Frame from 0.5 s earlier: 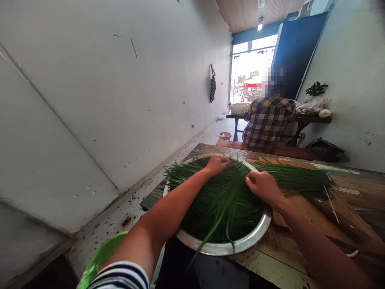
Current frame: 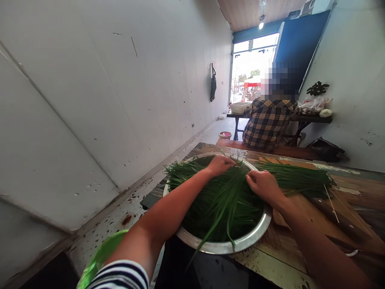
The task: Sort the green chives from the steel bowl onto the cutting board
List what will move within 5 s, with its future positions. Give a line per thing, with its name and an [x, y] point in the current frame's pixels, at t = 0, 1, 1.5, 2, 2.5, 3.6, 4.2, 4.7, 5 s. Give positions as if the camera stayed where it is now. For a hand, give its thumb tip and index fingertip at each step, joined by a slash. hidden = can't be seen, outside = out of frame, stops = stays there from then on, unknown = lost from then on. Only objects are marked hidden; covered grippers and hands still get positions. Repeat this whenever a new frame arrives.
left hand: [234, 167]/[237, 167] [226, 169]/[226, 168] [223, 163]/[223, 164] [227, 169]/[227, 168] [227, 164]/[229, 161] [225, 162]/[227, 160] [230, 162]/[229, 162] stops

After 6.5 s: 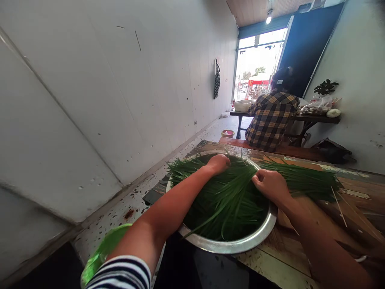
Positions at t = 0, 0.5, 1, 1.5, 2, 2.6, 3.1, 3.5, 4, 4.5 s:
left hand: [228, 168]/[230, 168] [228, 167]/[230, 168] [230, 161]/[231, 159] [232, 159]/[231, 160] [228, 159]/[230, 153] [229, 158]/[232, 153] [234, 167]/[234, 166] [231, 162]/[232, 159] [232, 162]/[233, 160] [235, 164]/[237, 163]

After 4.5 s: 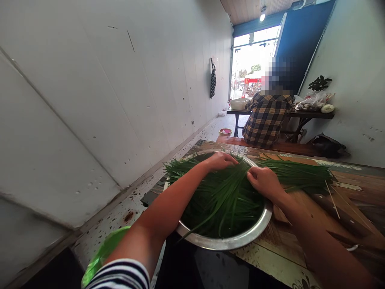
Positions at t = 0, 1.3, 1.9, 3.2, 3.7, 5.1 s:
left hand: [232, 162]/[233, 161] [224, 153]/[225, 155] [235, 160]/[232, 157] [231, 159]/[231, 157] stops

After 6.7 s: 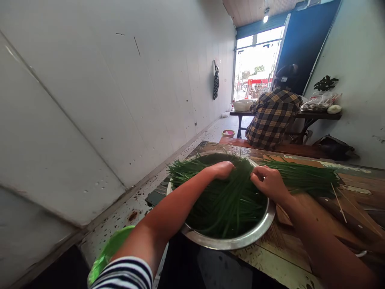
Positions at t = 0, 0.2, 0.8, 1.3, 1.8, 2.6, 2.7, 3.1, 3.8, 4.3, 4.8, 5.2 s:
left hand: [230, 176]/[232, 178] [231, 178]/[232, 180] [230, 163]/[229, 162] [232, 159]/[233, 162] [234, 158]/[235, 160] [233, 158]/[234, 159] [233, 158]/[234, 159] [237, 164]/[241, 164] [232, 159]/[233, 159] [235, 160]/[233, 157] stops

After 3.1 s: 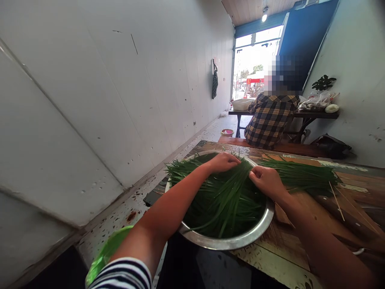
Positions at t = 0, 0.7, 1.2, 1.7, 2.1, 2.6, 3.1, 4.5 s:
left hand: [235, 163]/[240, 164] [230, 159]/[232, 158] [233, 159]/[232, 157] [234, 155]/[232, 156] [233, 157]/[233, 156] [233, 157]/[234, 156] [239, 163]/[241, 162] [227, 158]/[227, 160]

